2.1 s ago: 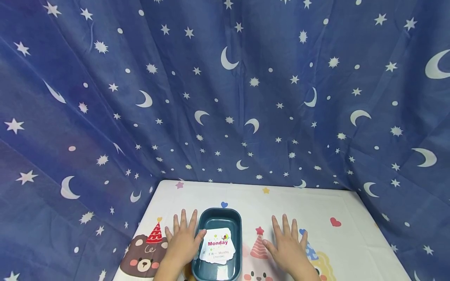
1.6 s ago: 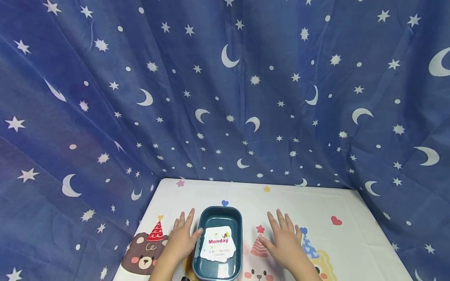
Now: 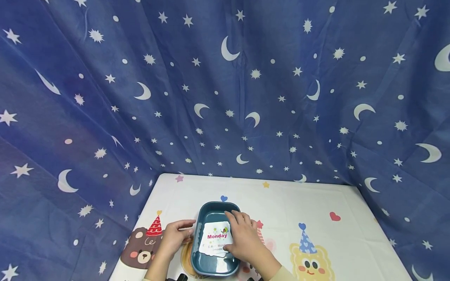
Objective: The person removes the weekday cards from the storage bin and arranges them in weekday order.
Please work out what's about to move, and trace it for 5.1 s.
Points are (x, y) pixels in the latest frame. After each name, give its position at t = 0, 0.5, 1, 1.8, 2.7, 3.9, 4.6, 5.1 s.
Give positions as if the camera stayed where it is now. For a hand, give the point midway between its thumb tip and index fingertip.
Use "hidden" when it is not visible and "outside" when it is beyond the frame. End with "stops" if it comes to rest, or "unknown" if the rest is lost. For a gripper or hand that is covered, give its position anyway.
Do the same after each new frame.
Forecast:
right hand: (223, 229) (216, 231) (211, 231) (212, 233) (213, 235) (213, 238) (211, 236) (215, 229)

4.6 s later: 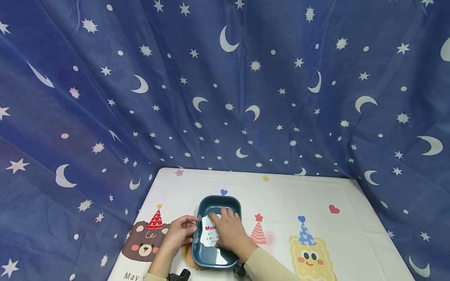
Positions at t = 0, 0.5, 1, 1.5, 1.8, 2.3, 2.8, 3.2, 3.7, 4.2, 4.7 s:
Monday card: (212, 232) (214, 231) (215, 230) (217, 223) (218, 221) (226, 215) (238, 208) (247, 204) (253, 202) (255, 206) (255, 209)
right hand: (211, 230) (215, 223) (217, 217) (220, 211) (222, 209) (231, 204) (243, 197) (252, 194) (258, 192) (259, 198) (259, 201)

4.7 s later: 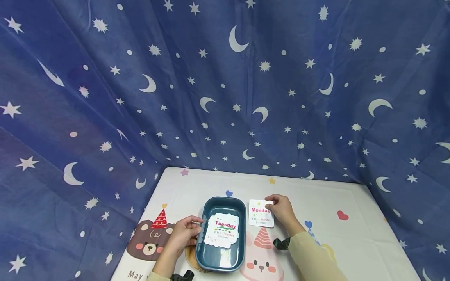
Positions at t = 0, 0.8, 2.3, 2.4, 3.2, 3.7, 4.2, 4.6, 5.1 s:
right hand: (265, 203) (266, 205) (269, 198) (268, 197) (250, 194) (237, 202) (225, 210) (216, 216) (217, 221)

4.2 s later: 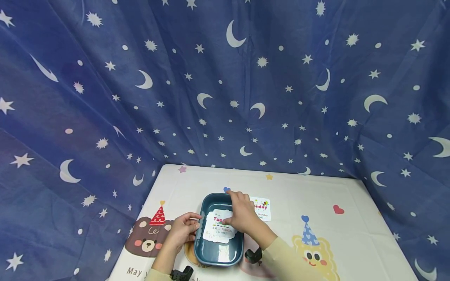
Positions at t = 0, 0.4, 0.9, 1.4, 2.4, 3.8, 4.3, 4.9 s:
Tuesday card: (221, 224) (221, 224) (221, 224) (218, 223) (216, 219) (218, 216) (223, 215) (239, 214)
right hand: (223, 206) (214, 212) (215, 217) (220, 219) (218, 216) (223, 205) (229, 203) (246, 203)

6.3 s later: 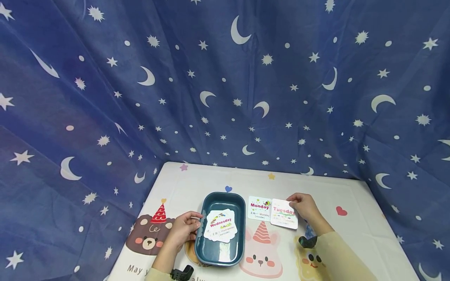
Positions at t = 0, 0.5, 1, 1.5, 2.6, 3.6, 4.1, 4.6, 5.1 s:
right hand: (288, 203) (291, 202) (290, 202) (289, 203) (293, 200) (270, 194) (256, 196) (243, 201) (233, 208)

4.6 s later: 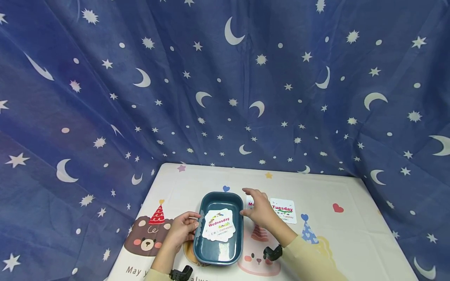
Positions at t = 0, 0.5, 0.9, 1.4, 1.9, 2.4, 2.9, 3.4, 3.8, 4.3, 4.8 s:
right hand: (241, 200) (230, 207) (222, 214) (216, 217) (213, 220) (216, 221) (218, 222) (218, 220) (216, 220) (216, 216) (218, 214)

